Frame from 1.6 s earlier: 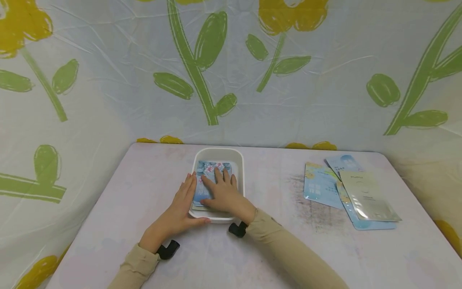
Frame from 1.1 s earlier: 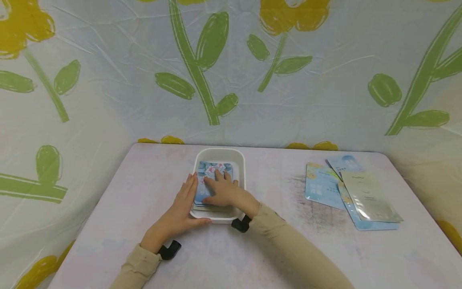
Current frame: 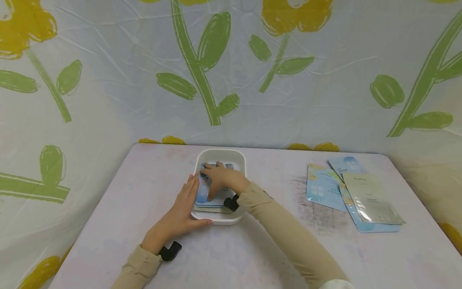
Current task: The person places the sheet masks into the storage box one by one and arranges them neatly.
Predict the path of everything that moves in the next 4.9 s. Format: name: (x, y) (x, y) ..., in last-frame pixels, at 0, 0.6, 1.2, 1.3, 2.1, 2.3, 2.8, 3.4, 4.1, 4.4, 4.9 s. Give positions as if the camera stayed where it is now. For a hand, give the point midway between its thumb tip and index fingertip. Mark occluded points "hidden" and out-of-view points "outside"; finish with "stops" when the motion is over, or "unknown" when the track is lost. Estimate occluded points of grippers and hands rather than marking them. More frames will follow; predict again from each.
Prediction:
right hand: (210, 186) (211, 186) (209, 180) (210, 176) (247, 159) (264, 156) (321, 152) (381, 161) (386, 184) (381, 188) (382, 190)

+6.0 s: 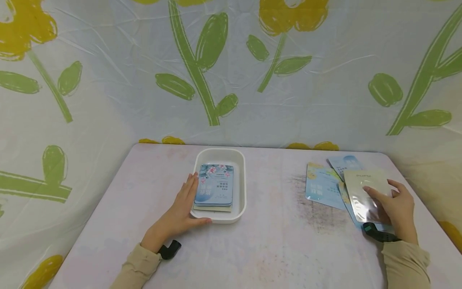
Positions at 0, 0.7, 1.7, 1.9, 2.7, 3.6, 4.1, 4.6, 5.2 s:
pale green foil sheet mask: (370, 195) (361, 189) (322, 178) (315, 176) (286, 168) (246, 166) (226, 171) (215, 182) (213, 184)
right hand: (388, 186) (379, 172) (337, 169) (331, 168) (303, 160) (263, 157) (242, 163) (232, 174) (228, 179)

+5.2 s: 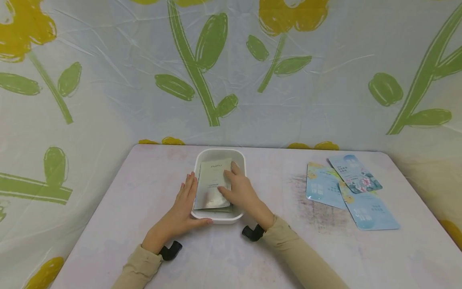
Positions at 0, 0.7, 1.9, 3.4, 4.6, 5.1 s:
right hand: (228, 180) (217, 195) (217, 187) (291, 157) (376, 163) (374, 168)

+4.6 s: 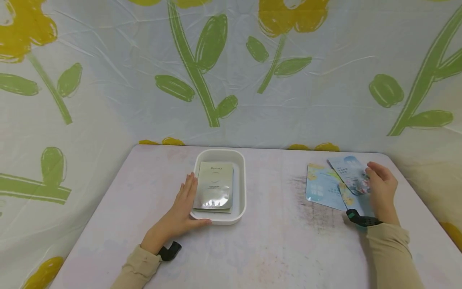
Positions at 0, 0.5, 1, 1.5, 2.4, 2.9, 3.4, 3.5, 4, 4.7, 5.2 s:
blue sheet mask with pink flowers: (354, 175) (354, 175) (354, 175) (354, 176) (357, 176) (356, 175) (359, 174) (359, 174) (350, 167) (330, 159) (313, 153)
right hand: (376, 165) (374, 169) (368, 172) (369, 173) (374, 169) (369, 170) (373, 169) (373, 168) (365, 161) (347, 153) (331, 148)

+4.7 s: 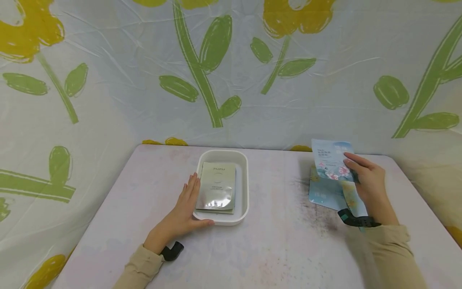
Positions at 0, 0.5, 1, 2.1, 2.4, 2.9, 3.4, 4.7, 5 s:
blue sheet mask with pink flowers: (334, 160) (317, 154) (292, 154) (237, 166) (226, 174) (217, 183) (215, 185) stops
right hand: (351, 155) (335, 150) (309, 151) (254, 162) (243, 170) (233, 178) (226, 186) (220, 192) (224, 187)

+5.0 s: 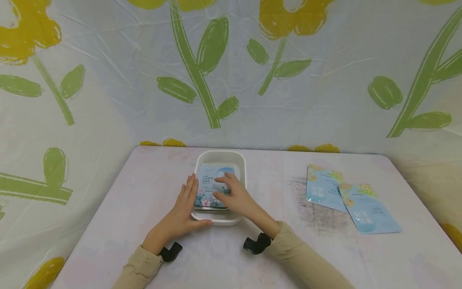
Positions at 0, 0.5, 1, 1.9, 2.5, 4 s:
right hand: (222, 187) (242, 180) (288, 168) (376, 182) (386, 199) (380, 196)

